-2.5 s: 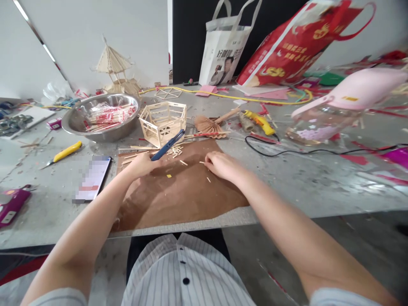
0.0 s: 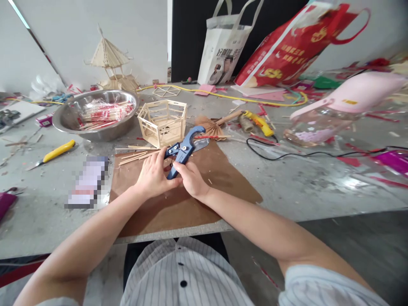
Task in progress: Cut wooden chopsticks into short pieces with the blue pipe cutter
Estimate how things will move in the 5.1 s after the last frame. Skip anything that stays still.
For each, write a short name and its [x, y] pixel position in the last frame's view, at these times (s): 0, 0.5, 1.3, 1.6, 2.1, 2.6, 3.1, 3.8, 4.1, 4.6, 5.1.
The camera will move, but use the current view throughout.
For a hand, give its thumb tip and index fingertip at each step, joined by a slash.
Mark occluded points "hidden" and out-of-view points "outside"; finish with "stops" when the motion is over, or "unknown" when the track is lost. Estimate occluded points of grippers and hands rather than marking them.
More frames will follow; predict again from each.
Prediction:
blue pipe cutter: [184, 150] [194, 148] [235, 167] [235, 159] stops
red and white pen: [208, 137] [208, 137] [208, 137] [208, 137] [213, 130] [221, 108] [205, 124] [199, 134] [198, 134] stops
wooden chopstick: hidden hidden hidden hidden hidden [159, 151] [159, 151] [160, 151] [162, 150] [173, 158] [174, 162]
left hand: [178, 179]/[168, 148] [174, 172]/[169, 146] [165, 169]/[165, 160] [164, 170]/[163, 161] [162, 169]/[162, 162] [140, 157]/[141, 153] [143, 157]/[143, 159] [146, 159]/[142, 159] [146, 158]/[145, 159] [163, 166]/[163, 168] [164, 168]/[164, 168]
right hand: [174, 162]/[167, 168] [190, 148]/[182, 146] [225, 159]/[229, 156] [224, 138]/[222, 137] [228, 131]/[229, 133] [241, 111]/[237, 110] [218, 132]/[219, 130] [208, 142]/[204, 137] [204, 142]/[201, 138] [190, 150]/[185, 140] [185, 158]/[182, 156]

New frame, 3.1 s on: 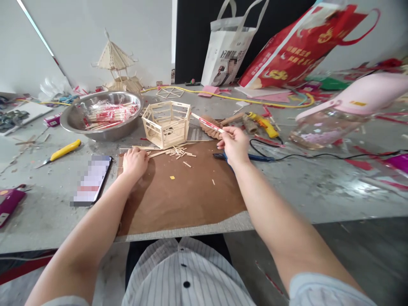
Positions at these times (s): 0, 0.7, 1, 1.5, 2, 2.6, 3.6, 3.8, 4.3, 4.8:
blue pipe cutter: [237, 160] [237, 160] [237, 160] [237, 160] [237, 160] [237, 160] [237, 160] [237, 160] [237, 165] [260, 135]
red and white pen: [209, 124] [203, 134] [202, 134] stops
wooden chopstick: [163, 151] [163, 151] [166, 150] [177, 158] [177, 162] [177, 161] [180, 160] [179, 157] [178, 154] [176, 146]
left hand: [147, 157]/[146, 158] [149, 158]/[146, 159] [150, 158]/[149, 159] [166, 166]/[166, 168] [167, 168]/[167, 167] [167, 166]/[165, 168] [164, 167]/[159, 171] [163, 166]/[159, 171] [167, 167]/[161, 172] [165, 162]/[162, 168]
right hand: [222, 133]/[223, 131] [211, 143]/[207, 138] [208, 142]/[205, 139] [194, 151]/[189, 141] [188, 158]/[186, 156] [185, 159]/[190, 159] [196, 147]/[196, 140] [202, 145]/[202, 142] [229, 168]/[240, 168] [252, 149]/[260, 148]

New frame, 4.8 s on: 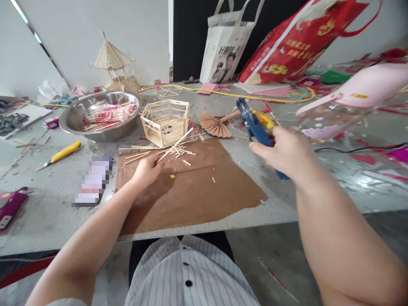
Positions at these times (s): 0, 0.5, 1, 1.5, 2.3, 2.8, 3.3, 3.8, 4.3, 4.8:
blue pipe cutter: [258, 131] [203, 138] [211, 139] [217, 137] [224, 157] [220, 159] [217, 161] [214, 165] [211, 165] [211, 165]
wooden chopstick: [175, 145] [167, 136] [172, 141] [184, 146] [188, 154] [188, 154] [188, 154] [188, 159] stops
left hand: [164, 161]/[161, 167] [166, 155]/[168, 163] [176, 162]/[174, 169] [173, 162]/[175, 166] [175, 168]/[174, 172] [175, 169]/[174, 172] [176, 169]/[175, 173] [177, 173]/[174, 175] [175, 176]/[178, 166] [176, 177]/[178, 166]
right hand: [251, 145]/[259, 144] [202, 150]/[201, 149] [201, 162]/[194, 151] [205, 149]/[200, 143] [224, 169]/[217, 163] [219, 169]/[214, 160] [220, 171]/[215, 167] [212, 178]/[217, 178] [197, 166]/[213, 177] [196, 160]/[213, 177]

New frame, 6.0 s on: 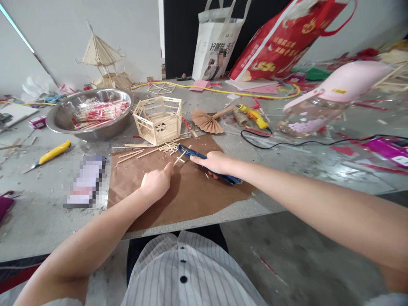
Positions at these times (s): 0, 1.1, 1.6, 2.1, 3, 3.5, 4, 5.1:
right hand: [190, 157]/[205, 172] [204, 166]/[205, 171] [198, 169]/[201, 174] [197, 169]/[202, 174] [196, 173]/[202, 176] [194, 172]/[201, 172] stops

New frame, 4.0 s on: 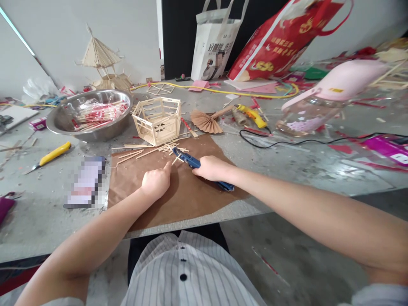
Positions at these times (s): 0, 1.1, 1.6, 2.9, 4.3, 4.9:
blue pipe cutter: [197, 165] [200, 164] [195, 168] [195, 166] [195, 166] [209, 162]
wooden chopstick: [175, 161] [171, 158] [173, 161] [173, 161] [173, 161] [185, 163]
left hand: [168, 173]/[170, 163] [167, 168]/[167, 166] [170, 169]/[171, 165] [170, 170]/[169, 163] [170, 170]/[169, 163] [178, 175]/[179, 165]
right hand: [194, 171]/[200, 172] [196, 170]/[200, 174] [193, 173]/[198, 177] [194, 174]/[198, 176] [192, 174]/[196, 175] [201, 169]/[210, 170]

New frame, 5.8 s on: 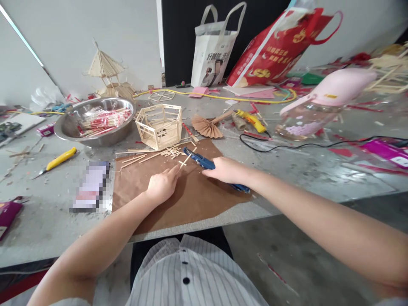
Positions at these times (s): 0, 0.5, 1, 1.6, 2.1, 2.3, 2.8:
blue pipe cutter: [208, 165] [193, 156] [191, 156] [190, 154] [184, 158] stops
wooden chopstick: [186, 161] [172, 156] [172, 157] [171, 157] [173, 155] [176, 157] [177, 158]
left hand: [176, 176]/[179, 165] [168, 166]/[170, 161] [169, 166]/[166, 169] [169, 165]/[166, 166] [168, 163]/[167, 169] [173, 165]/[170, 175] [171, 166]/[172, 168]
right hand: [202, 170]/[211, 172] [195, 164]/[196, 156] [190, 160]/[195, 155] [190, 159]/[195, 154] [185, 165]/[183, 145] [189, 166]/[184, 146] [189, 167]/[185, 146]

